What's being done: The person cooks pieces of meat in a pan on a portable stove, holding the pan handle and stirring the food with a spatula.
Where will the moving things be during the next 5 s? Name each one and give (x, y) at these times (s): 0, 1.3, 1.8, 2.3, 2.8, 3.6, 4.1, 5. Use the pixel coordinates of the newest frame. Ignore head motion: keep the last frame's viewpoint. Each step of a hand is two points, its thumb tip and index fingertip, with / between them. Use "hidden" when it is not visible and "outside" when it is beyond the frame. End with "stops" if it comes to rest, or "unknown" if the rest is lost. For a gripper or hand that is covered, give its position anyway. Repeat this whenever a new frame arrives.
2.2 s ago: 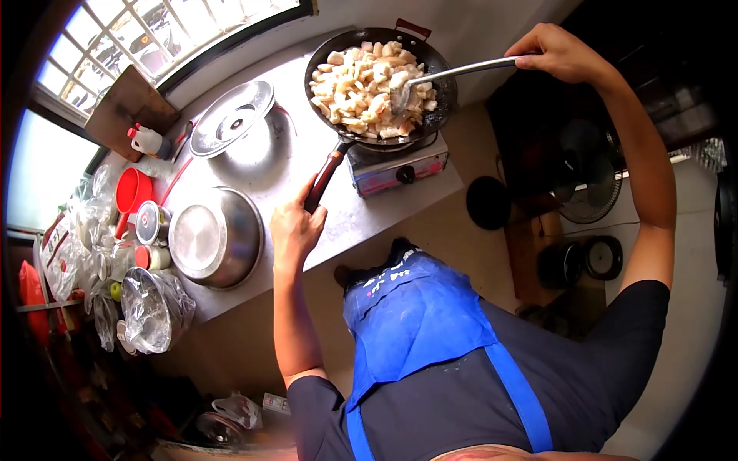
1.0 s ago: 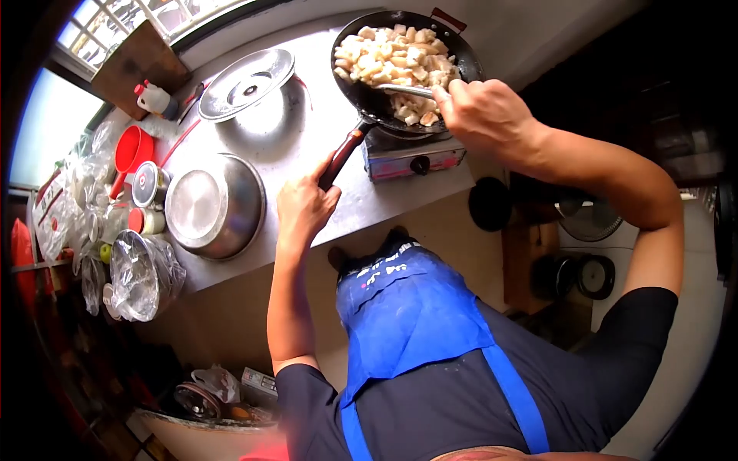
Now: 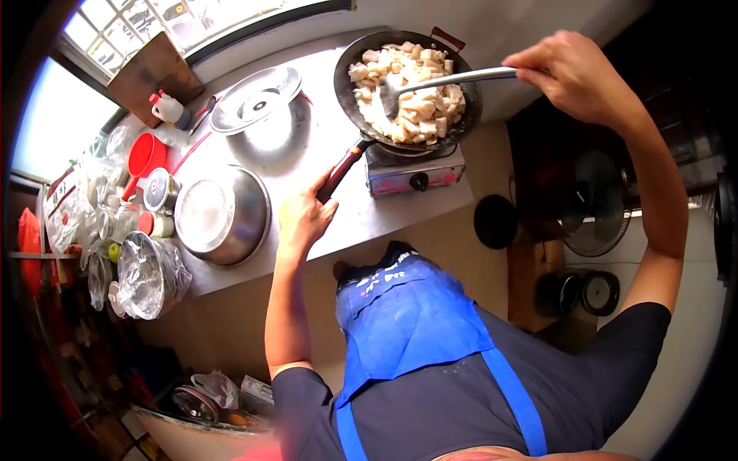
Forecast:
long metal spatula: (445, 80) (486, 87) (506, 133) (464, 132) (447, 113) (466, 92) (463, 119) (436, 115)
left hand: (331, 202)/(328, 168) (332, 200)/(330, 168) (330, 203)/(329, 168) (329, 199)/(333, 163) (328, 202)/(329, 169) (297, 271)/(308, 281) (328, 330)/(332, 333) (324, 313)/(325, 315)
right hand: (526, 69)/(517, 62) (557, 116)/(541, 107) (565, 150)/(555, 142) (502, 167)/(493, 147) (474, 139)/(469, 124) (506, 140)/(503, 122) (507, 170)/(503, 154) (468, 175)/(473, 148)

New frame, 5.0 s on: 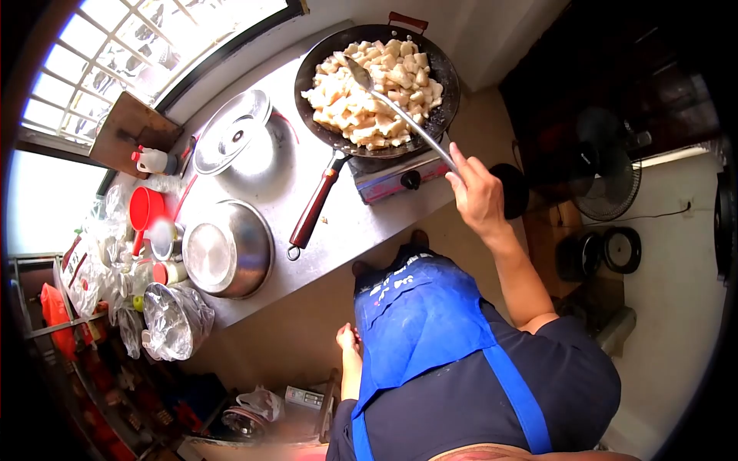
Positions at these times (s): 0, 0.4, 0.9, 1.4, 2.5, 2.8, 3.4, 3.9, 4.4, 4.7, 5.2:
long metal spatula: (406, 116) (430, 108) (437, 125) (440, 130) (441, 121) (438, 122) (453, 54) (443, 57) (414, 63) (415, 76) (479, 97)
left hand: (347, 320)/(348, 322) (342, 321)/(344, 321) (341, 314)/(342, 315) (343, 314)/(344, 315) (345, 314)/(347, 315) (338, 308)/(341, 309) (327, 222)/(296, 204) (317, 222)/(306, 200) (320, 223)/(306, 202) stops
right hand: (454, 175)/(454, 145) (469, 175)/(473, 152) (483, 184)/(482, 169) (485, 189)/(483, 174) (483, 184)/(469, 190) (475, 186)/(470, 182) (525, 39)/(545, 46) (483, 50)/(479, 47) (471, 70)/(461, 60) (503, 99)/(478, 80) (578, 121)/(561, 98)

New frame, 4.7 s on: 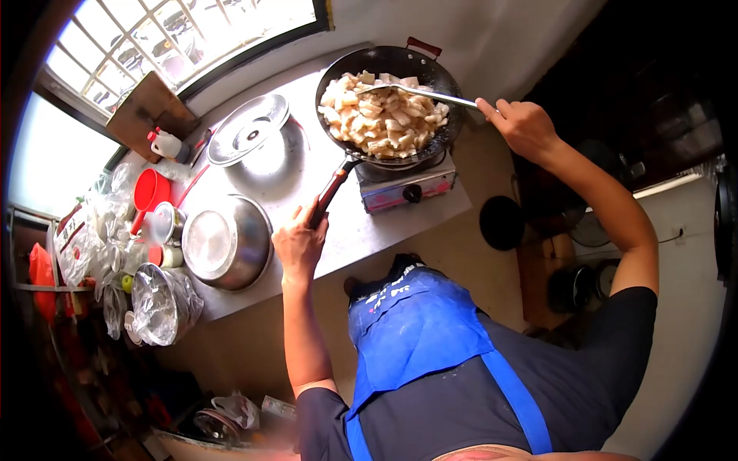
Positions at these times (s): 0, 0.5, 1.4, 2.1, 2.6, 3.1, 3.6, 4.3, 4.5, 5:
long metal spatula: (427, 93) (480, 109) (415, 139) (457, 85) (425, 124) (392, 110) (445, 101) (362, 125) (354, 120) (420, 103)
right hand: (502, 119)/(482, 100) (564, 130)/(549, 111) (444, 185)/(442, 161) (527, 93)/(529, 97) (474, 91)/(462, 91) (447, 113)/(434, 100) (505, 107)/(499, 101) (398, 124)/(408, 125) (387, 128)/(393, 123) (476, 108)/(472, 106)

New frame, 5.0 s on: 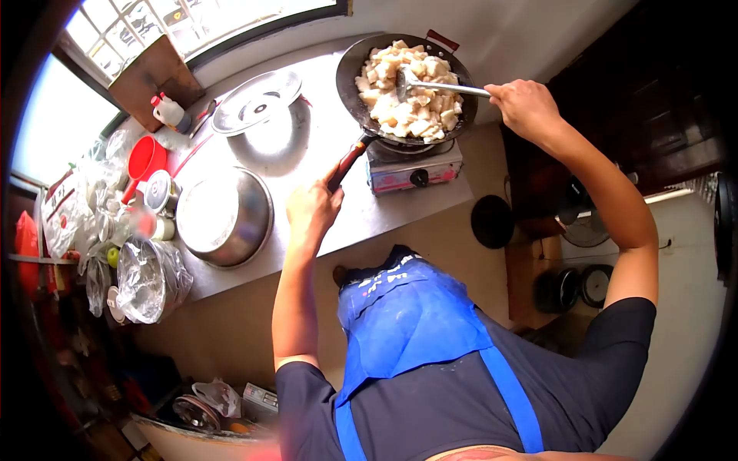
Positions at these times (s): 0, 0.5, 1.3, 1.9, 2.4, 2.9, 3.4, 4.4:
long metal spatula: (444, 86) (501, 84) (481, 112) (443, 101) (479, 61) (478, 84) (446, 109) (492, 81)
right hand: (497, 97)/(493, 95) (568, 102)/(561, 99) (529, 127)/(525, 123) (476, 118)/(471, 116) (545, 51)/(543, 52) (519, 74)/(518, 70) (483, 110)/(490, 112) (528, 58)/(527, 59)

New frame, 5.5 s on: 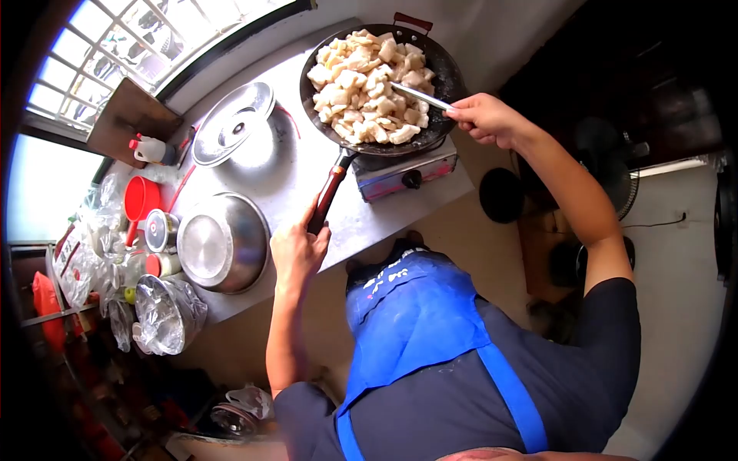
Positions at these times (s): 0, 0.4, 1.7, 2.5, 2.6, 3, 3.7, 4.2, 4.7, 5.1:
long metal spatula: (420, 95) (426, 110) (472, 82) (418, 114) (415, 117) (410, 126) (420, 142) (430, 108) (442, 88) (474, 64)
black wok with wooden handle: (382, 89) (382, 91) (378, 94) (368, 99) (369, 98) (379, 93) (384, 92) (385, 92) (380, 94) (378, 95)
right hand: (451, 112)/(445, 115) (459, 139)/(450, 143) (554, 77)/(539, 71) (450, 125)/(443, 123) (441, 129)/(434, 125) (433, 148)/(431, 156) (442, 181)/(434, 167) (457, 172)/(462, 149) (492, 148)/(490, 122) (538, 57)/(537, 58)

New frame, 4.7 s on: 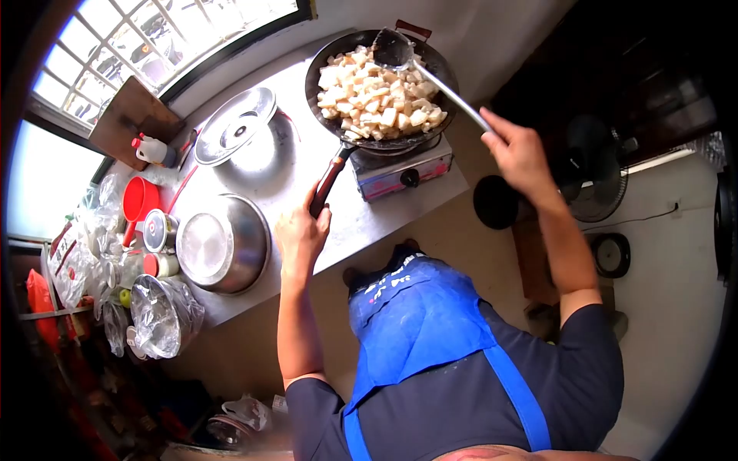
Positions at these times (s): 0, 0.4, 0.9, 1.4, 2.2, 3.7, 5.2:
long metal spatula: (438, 83) (467, 59) (449, 65) (422, 69) (486, 89) (463, 58) (418, 101)
right hand: (486, 135)/(483, 112) (523, 49)/(522, 52) (485, 63)/(480, 60) (467, 87)/(460, 73) (573, 104)/(558, 88) (536, 56)/(521, 38) (460, 108)/(450, 102)

